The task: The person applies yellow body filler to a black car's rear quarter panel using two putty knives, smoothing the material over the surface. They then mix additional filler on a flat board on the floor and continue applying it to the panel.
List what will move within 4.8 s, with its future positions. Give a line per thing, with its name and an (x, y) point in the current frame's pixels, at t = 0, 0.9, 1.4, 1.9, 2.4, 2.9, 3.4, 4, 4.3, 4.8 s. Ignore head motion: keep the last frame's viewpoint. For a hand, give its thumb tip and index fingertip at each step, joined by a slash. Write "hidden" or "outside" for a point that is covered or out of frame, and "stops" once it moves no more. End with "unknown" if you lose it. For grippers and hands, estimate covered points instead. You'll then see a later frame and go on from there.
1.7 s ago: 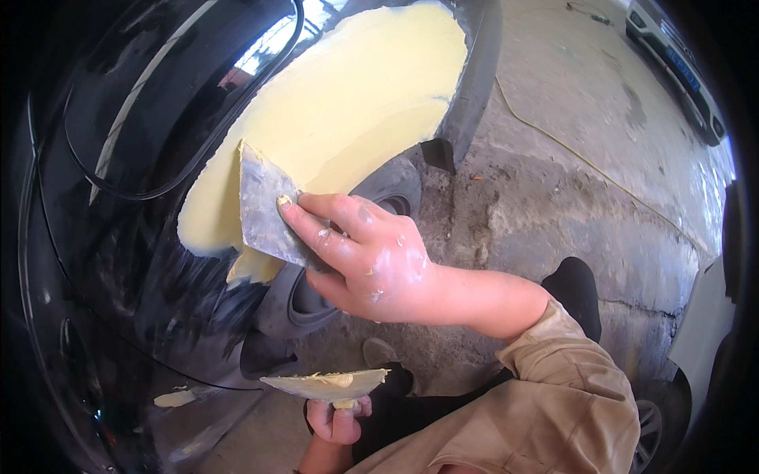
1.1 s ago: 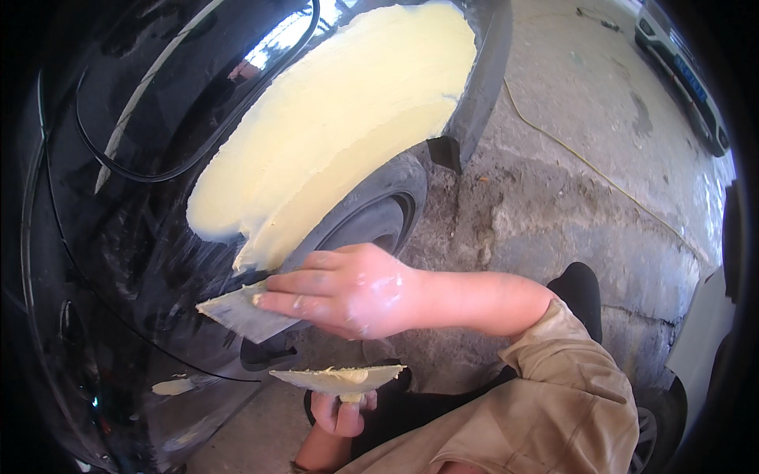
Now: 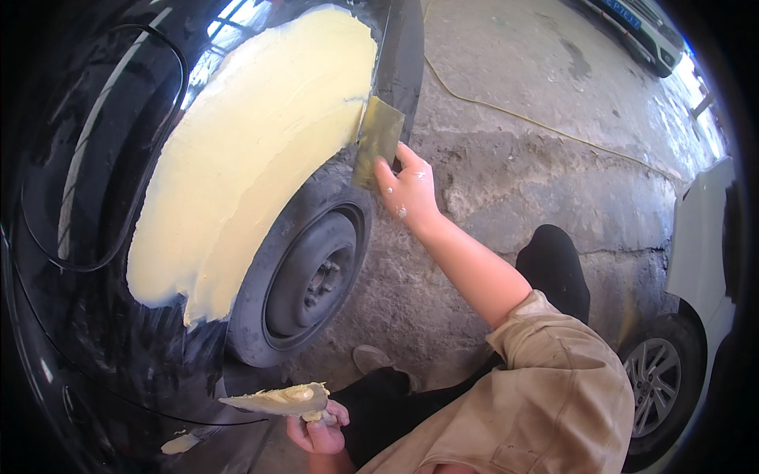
rectangular metal filler spreader: (378, 143) (329, 155) (290, 185) (256, 253) (233, 310) (249, 366) (379, 338) (467, 251) (550, 308) hidden
putty knife with handle: (285, 402) (291, 411) (295, 412) (311, 426) (323, 434) (328, 419) (319, 374) (394, 281) (419, 404) outside
left hand: (314, 426)/(288, 394) (316, 432)/(301, 402) (320, 432)/(295, 403) (325, 437)/(315, 413) (333, 443)/(319, 419) (333, 430)/(333, 415) (327, 402)/(335, 383) (385, 325)/(376, 309) (429, 450)/(403, 422) unknown
right hand: (379, 161)/(379, 150) (332, 195)/(326, 151) (307, 233)/(288, 188) (288, 292)/(251, 249) (279, 341)/(228, 306) (289, 361)/(250, 353) (410, 314)/(387, 314) (461, 250)/(447, 255) (564, 300)/(548, 293) unknown

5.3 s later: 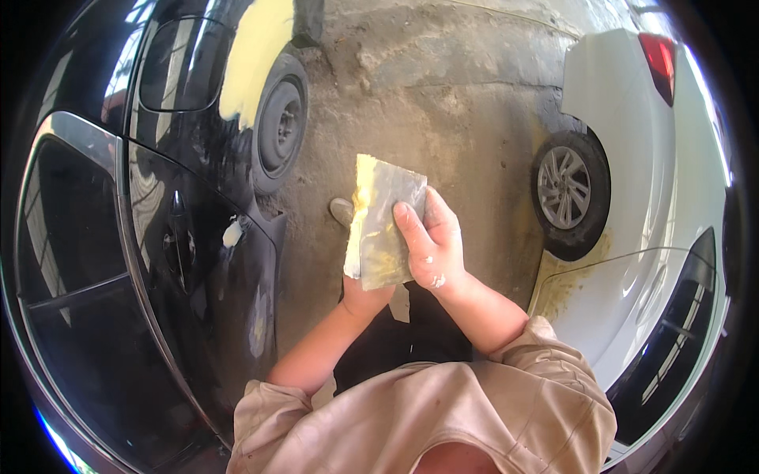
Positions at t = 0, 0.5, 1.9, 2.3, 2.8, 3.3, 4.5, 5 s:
rectangular metal filler spreader: (388, 223) (383, 243) (250, 235) (236, 244) (248, 237) (223, 242) (218, 268) (241, 243)
putty knife with handle: (352, 251) (307, 291) (257, 345) stops
left hand: (401, 251)/(386, 219) (328, 319)/(304, 302) (274, 362)/(265, 359) stops
right hand: (395, 206)/(389, 190) (390, 247)/(382, 231) (251, 248)/(250, 232) (238, 259)/(236, 241) (246, 251)/(245, 234) (230, 260)/(225, 238) (234, 278)/(227, 259) (242, 258)/(242, 241)

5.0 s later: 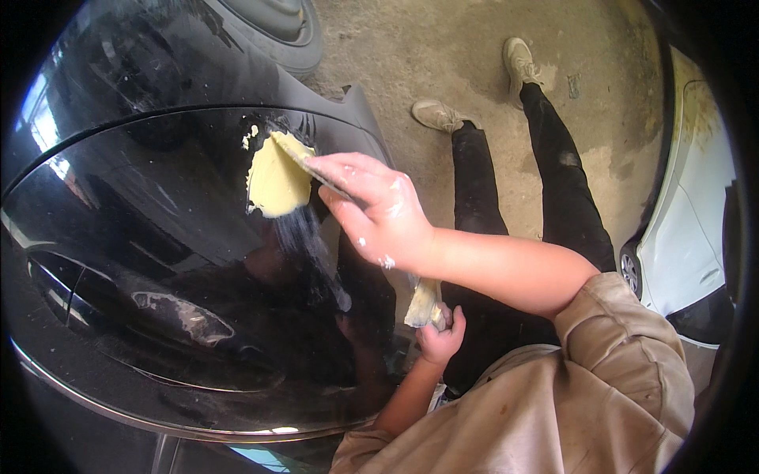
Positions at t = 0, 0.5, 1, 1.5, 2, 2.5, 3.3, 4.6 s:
rectangular metal filler spreader: (312, 168) (312, 200) (258, 208) (304, 142) (272, 202) (316, 151) (296, 239) (297, 166)
putty knife with handle: (425, 305) (422, 313) (426, 317) (423, 309) (426, 313) (424, 305) (430, 319) (429, 306)
right hand: (332, 196)/(308, 164) (350, 213)/(313, 190) (312, 229)/(262, 198) (325, 167)/(300, 133) (320, 227)/(274, 193) (338, 183)/(312, 152) (339, 256)/(293, 230) (328, 194)/(296, 158)

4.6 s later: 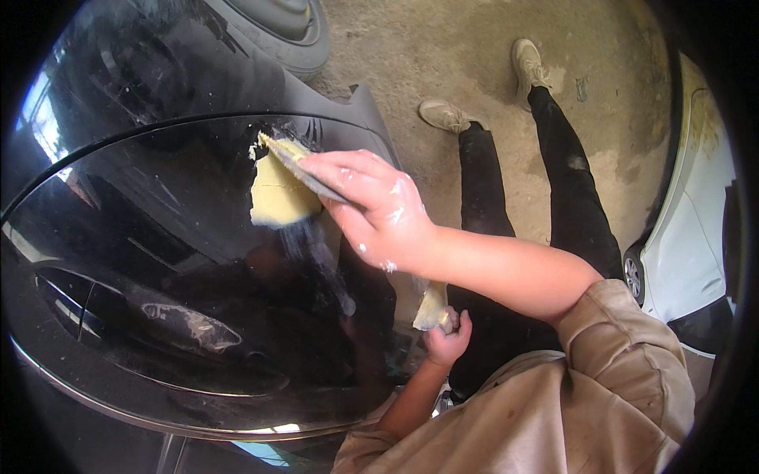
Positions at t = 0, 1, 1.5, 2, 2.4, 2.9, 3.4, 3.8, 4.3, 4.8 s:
putty knife with handle: (433, 308) (471, 352) hidden hidden hidden hidden hidden hidden hidden hidden
left hand: (465, 310)/(454, 321) (469, 407)/(498, 366) unknown

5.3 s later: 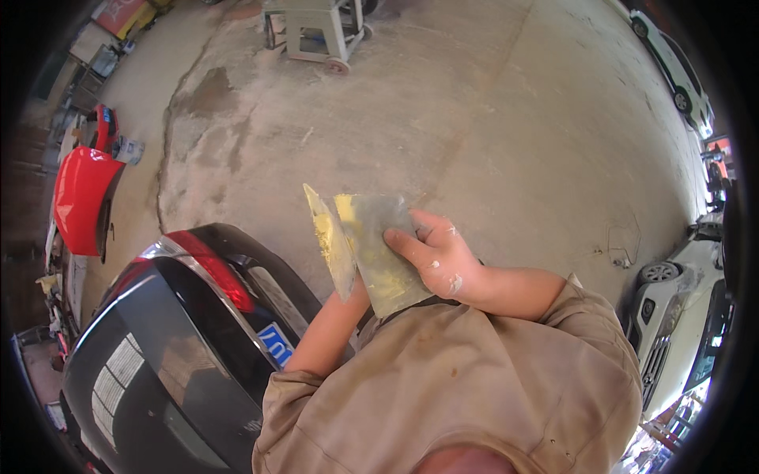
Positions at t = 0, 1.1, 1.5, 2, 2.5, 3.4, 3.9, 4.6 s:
rectangular metal filler spreader: (384, 252) (111, 111) (83, 129) (62, 165) (57, 214) (69, 269) (103, 294) (115, 296)
putty knife with handle: (331, 243) (130, 131) (111, 144) (68, 176) (60, 226) (68, 292) (95, 299) (97, 294)
left hand: (369, 239)/(382, 211) (132, 137)/(122, 132) (110, 158)/(103, 152) (67, 183)/(72, 179) (60, 231)/(62, 229) (65, 290)/(67, 285) (89, 296)/(90, 291) (91, 295)/(93, 289)
right hand: (388, 234)/(379, 234) (108, 105)/(111, 111) (81, 122)/(83, 127) (66, 160)/(60, 165) (58, 211)/(57, 215) (69, 268)/(69, 269) (101, 290)/(102, 295) (114, 293)/(116, 297)

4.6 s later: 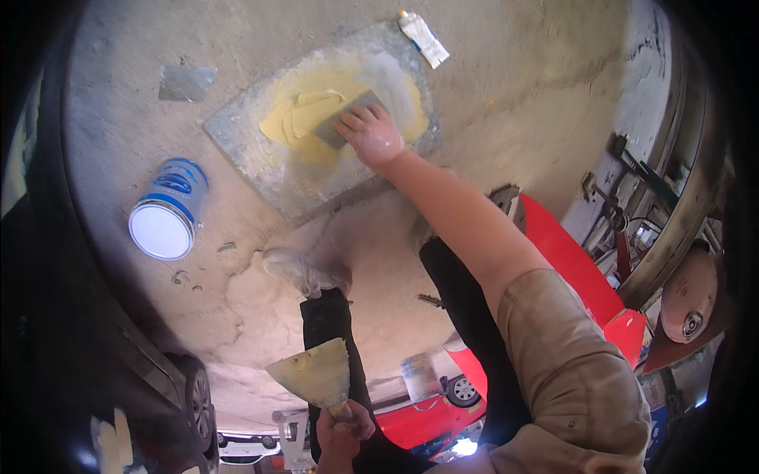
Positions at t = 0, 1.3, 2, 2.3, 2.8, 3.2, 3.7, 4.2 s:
rectangular metal filler spreader: (347, 121) (383, 183) hidden hidden hidden hidden hidden hidden
right hand: (357, 137)/(338, 125) (396, 206)/(382, 201) unknown

